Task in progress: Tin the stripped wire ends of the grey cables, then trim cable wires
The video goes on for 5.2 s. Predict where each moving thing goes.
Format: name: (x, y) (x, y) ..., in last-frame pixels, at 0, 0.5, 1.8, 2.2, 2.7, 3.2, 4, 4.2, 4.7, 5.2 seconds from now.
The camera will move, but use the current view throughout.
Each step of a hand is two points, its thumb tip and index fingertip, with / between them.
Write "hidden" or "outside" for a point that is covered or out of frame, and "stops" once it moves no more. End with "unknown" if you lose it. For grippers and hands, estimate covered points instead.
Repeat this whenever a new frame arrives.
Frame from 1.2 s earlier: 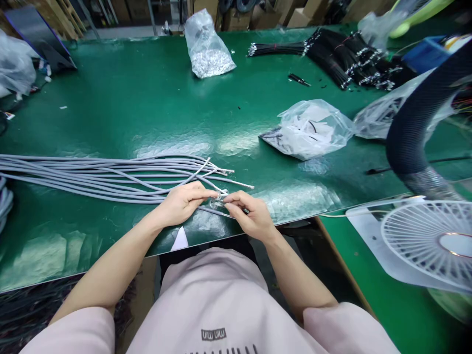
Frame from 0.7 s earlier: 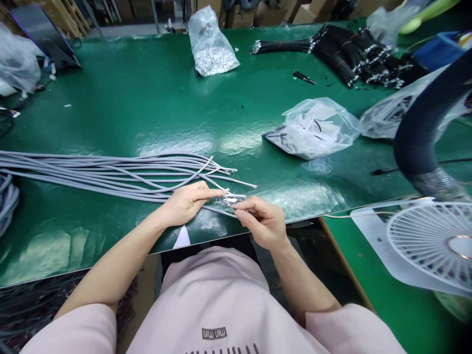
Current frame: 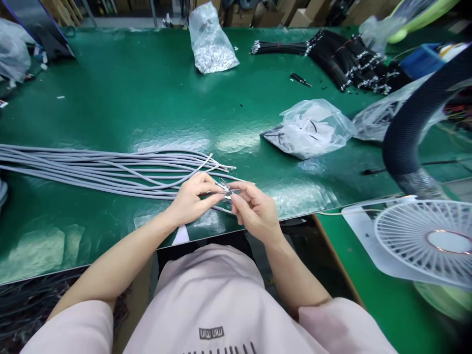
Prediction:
small metal snips: (233, 195) (233, 197) (234, 199) (231, 198) (231, 199) (227, 198) (223, 200) (223, 201) (237, 200) (236, 203)
grey cable: hidden hidden (127, 190) (127, 190) (126, 190) (124, 189) (119, 190) stops
left hand: (222, 196)/(225, 193) (217, 187)/(216, 187) (209, 198)/(211, 188) (211, 191)/(215, 189) (211, 197)/(216, 194) (210, 200)/(216, 201) (207, 209)/(216, 209) (208, 210)/(217, 210) (219, 206)/(219, 206) (222, 198)/(219, 197)
right hand: (232, 196)/(227, 189) (232, 203)/(223, 182) (238, 187)/(228, 177) (239, 198)/(222, 189) (238, 197)/(221, 193) (230, 197)/(218, 196) (219, 205)/(214, 205) (223, 206)/(222, 207) (236, 200)/(234, 201) (232, 201)/(227, 204)

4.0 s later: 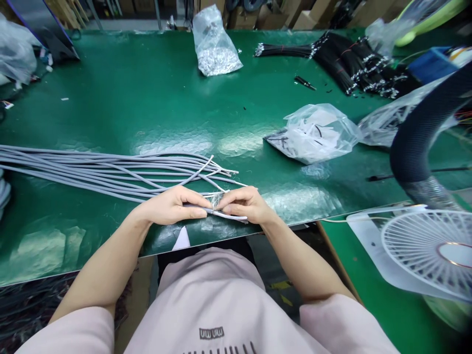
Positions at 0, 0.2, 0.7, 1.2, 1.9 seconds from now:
small metal snips: (224, 206) (224, 207) (239, 206) (237, 209) (229, 204)
left hand: (208, 216)/(217, 215) (209, 216)/(218, 216) (220, 212)/(220, 211) (223, 203)/(220, 202) (214, 188)/(215, 188)
right hand: (221, 211)/(216, 210) (224, 213)/(223, 214) (238, 206)/(236, 207) (234, 207)/(228, 211) (231, 207)/(220, 192)

